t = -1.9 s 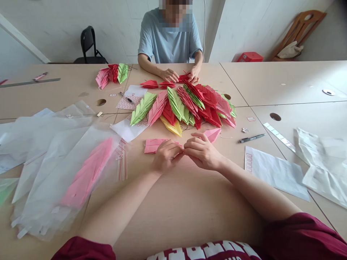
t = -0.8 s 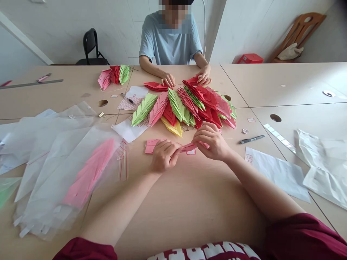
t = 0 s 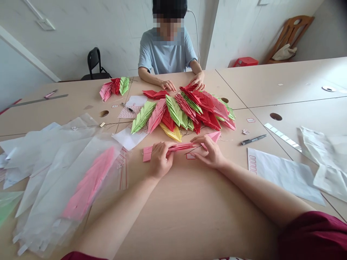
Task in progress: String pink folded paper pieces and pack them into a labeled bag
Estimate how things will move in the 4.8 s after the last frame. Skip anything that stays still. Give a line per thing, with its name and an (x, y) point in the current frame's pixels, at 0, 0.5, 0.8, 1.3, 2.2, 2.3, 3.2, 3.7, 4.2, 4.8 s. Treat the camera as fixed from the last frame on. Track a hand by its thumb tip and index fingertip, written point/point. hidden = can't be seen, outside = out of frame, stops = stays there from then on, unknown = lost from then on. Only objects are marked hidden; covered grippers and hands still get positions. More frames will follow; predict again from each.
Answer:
pink folded paper bundle: (182, 147) (183, 145) (183, 147) (184, 147) (186, 152) (187, 151) (186, 149) (185, 149) (186, 152) (186, 157)
left hand: (173, 150)/(177, 147) (173, 148)/(176, 144) (173, 148)/(177, 145) (172, 149)/(179, 147) (183, 154)/(185, 153) (184, 154)/(185, 153) (180, 152)/(181, 151) (177, 151)/(180, 148) (184, 156)/(185, 152) (184, 158)/(188, 156)
right hand: (192, 153)/(193, 144) (196, 145)/(195, 145) (195, 146)/(195, 145) (196, 146)/(194, 147) (192, 154)/(192, 153) (192, 154)/(192, 152) (198, 149)/(196, 151) (198, 148)/(197, 148) (195, 150)/(193, 151) (192, 160)/(188, 159)

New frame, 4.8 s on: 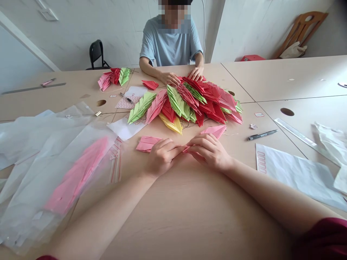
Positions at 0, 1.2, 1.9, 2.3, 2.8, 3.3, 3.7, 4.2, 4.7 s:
pink folded paper bundle: (185, 149) (182, 152) (184, 151) (186, 147) (187, 147) (186, 148) (187, 150) (185, 142) (183, 143)
left hand: (182, 151)/(187, 149) (181, 153)/(183, 154) (183, 153)/(184, 153) (182, 152)/(186, 150) (181, 149)/(184, 148) (184, 152)/(186, 148) (181, 151)/(187, 149) (175, 144)/(177, 143) (183, 148)/(180, 148)
right hand: (191, 152)/(187, 151) (190, 155)/(184, 158) (192, 153)/(186, 155) (197, 146)/(191, 150) (193, 148)/(191, 146) (191, 147)/(188, 145) (192, 149)/(189, 150) (193, 143)/(195, 140) (190, 146)/(193, 144)

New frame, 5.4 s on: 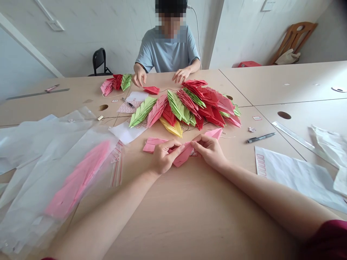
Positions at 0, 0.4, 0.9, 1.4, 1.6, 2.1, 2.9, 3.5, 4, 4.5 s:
pink folded paper bundle: (184, 152) (185, 150) (184, 144) (185, 150) (187, 152) (193, 140) (191, 141) (189, 142) (183, 143) (186, 144)
flat pink folded paper piece: (153, 145) (153, 145) (153, 145) (153, 145) (153, 145) (152, 146) (145, 151) (139, 153) (155, 145) (155, 145)
left hand: (185, 147)/(185, 152) (182, 147)/(184, 147) (181, 145)/(180, 144) (184, 152)/(186, 151) (185, 155)/(187, 152) (184, 154)/(185, 137) (165, 150)/(174, 134) (170, 148)/(174, 141) (178, 146)/(180, 145) (179, 150)/(185, 145)
right hand: (191, 143)/(192, 147) (196, 141)/(194, 147) (199, 137)/(199, 140) (189, 152)/(188, 150) (191, 152)/(187, 153) (201, 135)/(203, 127) (201, 141)/(197, 139) (203, 145)/(199, 147) (198, 145)/(196, 145) (193, 147)/(191, 148)

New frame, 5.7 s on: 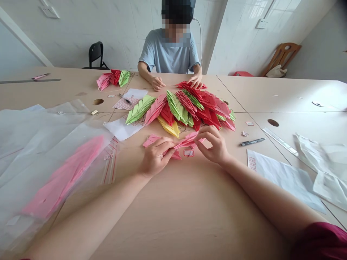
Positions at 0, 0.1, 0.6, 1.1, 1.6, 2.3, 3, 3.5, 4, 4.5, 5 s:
pink folded paper bundle: (182, 143) (182, 144) (179, 151) (183, 149) (181, 151) (181, 152) (180, 153) (182, 153) (182, 149) (185, 151) (185, 145)
left hand: (175, 148)/(178, 148) (176, 149)/(179, 148) (181, 154)/(184, 149) (179, 153)/(182, 153) (181, 154)/(182, 153) (181, 155)/(182, 153) (183, 155)/(181, 154) (182, 157)/(183, 159) (179, 153)/(181, 152) (181, 159)/(185, 157) (178, 153)/(181, 149)
right hand: (197, 143)/(195, 142) (196, 143)/(195, 142) (188, 152)/(185, 152) (190, 149)/(187, 144) (191, 151)/(188, 151) (189, 152)/(186, 152) (187, 156)/(183, 154) (188, 159)/(183, 158) (193, 150)/(189, 150) (190, 155)/(186, 155) (200, 140)/(197, 141)

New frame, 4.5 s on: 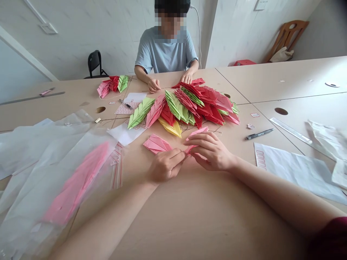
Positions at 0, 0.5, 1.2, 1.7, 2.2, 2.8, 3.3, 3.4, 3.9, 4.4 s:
pink folded paper bundle: (188, 151) (188, 145) (187, 151) (188, 150) (190, 151) (182, 152) (179, 147) (176, 145) (189, 143) (187, 151)
left hand: (184, 159)/(188, 157) (181, 153)/(184, 149) (184, 158)/(187, 156) (185, 158)/(188, 156) (183, 157)/(192, 151) (174, 150)/(171, 156) (169, 145)/(164, 154) (167, 143)/(162, 153) (181, 149)/(183, 146) (184, 153)/(186, 153)
right hand: (194, 155)/(189, 155) (203, 139)/(199, 139) (192, 155)/(191, 157) (198, 149)/(196, 151) (199, 151)/(197, 152) (197, 143)/(186, 139) (197, 141)/(192, 138) (197, 142)/(192, 139) (195, 144)/(196, 137) (192, 151)/(193, 152)

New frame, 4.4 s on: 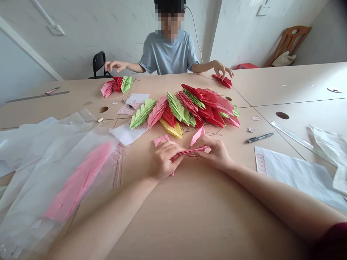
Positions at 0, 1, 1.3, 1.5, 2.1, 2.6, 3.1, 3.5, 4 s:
pink folded paper bundle: (188, 152) (190, 154) (189, 153) (192, 144) (188, 146) (184, 148) (183, 151) (186, 149) (191, 143)
left hand: (185, 155)/(186, 154) (185, 154)/(187, 159) (183, 152)/(184, 157) (186, 154)/(183, 157) (183, 149)/(182, 149) (185, 153)/(183, 155) (185, 154)/(182, 159) (185, 154)/(179, 162) (181, 150)/(178, 155)
right hand: (193, 153)/(194, 153) (198, 145)/(197, 148) (201, 141)/(198, 146) (207, 133)/(205, 137) (195, 148)/(196, 144) (192, 149)/(188, 150) (189, 153)/(185, 152) (193, 148)/(190, 149) (209, 131)/(205, 131)

